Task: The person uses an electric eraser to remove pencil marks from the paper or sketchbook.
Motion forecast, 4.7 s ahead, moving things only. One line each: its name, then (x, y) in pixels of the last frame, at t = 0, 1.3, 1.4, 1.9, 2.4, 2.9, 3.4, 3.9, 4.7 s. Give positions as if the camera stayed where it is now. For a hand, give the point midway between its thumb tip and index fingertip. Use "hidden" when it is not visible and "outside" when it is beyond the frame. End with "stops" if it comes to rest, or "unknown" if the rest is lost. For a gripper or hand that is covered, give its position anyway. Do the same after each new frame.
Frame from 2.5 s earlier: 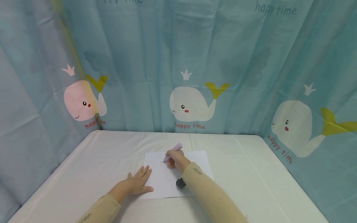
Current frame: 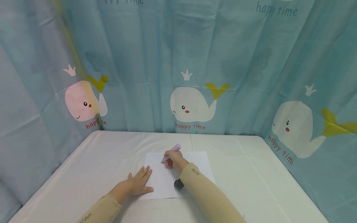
lavender electric eraser: (171, 153) (171, 153) (171, 153) (171, 153) (171, 153) (170, 154) (190, 149) (223, 157) hidden
right hand: (161, 158) (161, 158) (161, 158) (160, 158) (161, 158) (161, 158) (181, 150) (220, 156) unknown

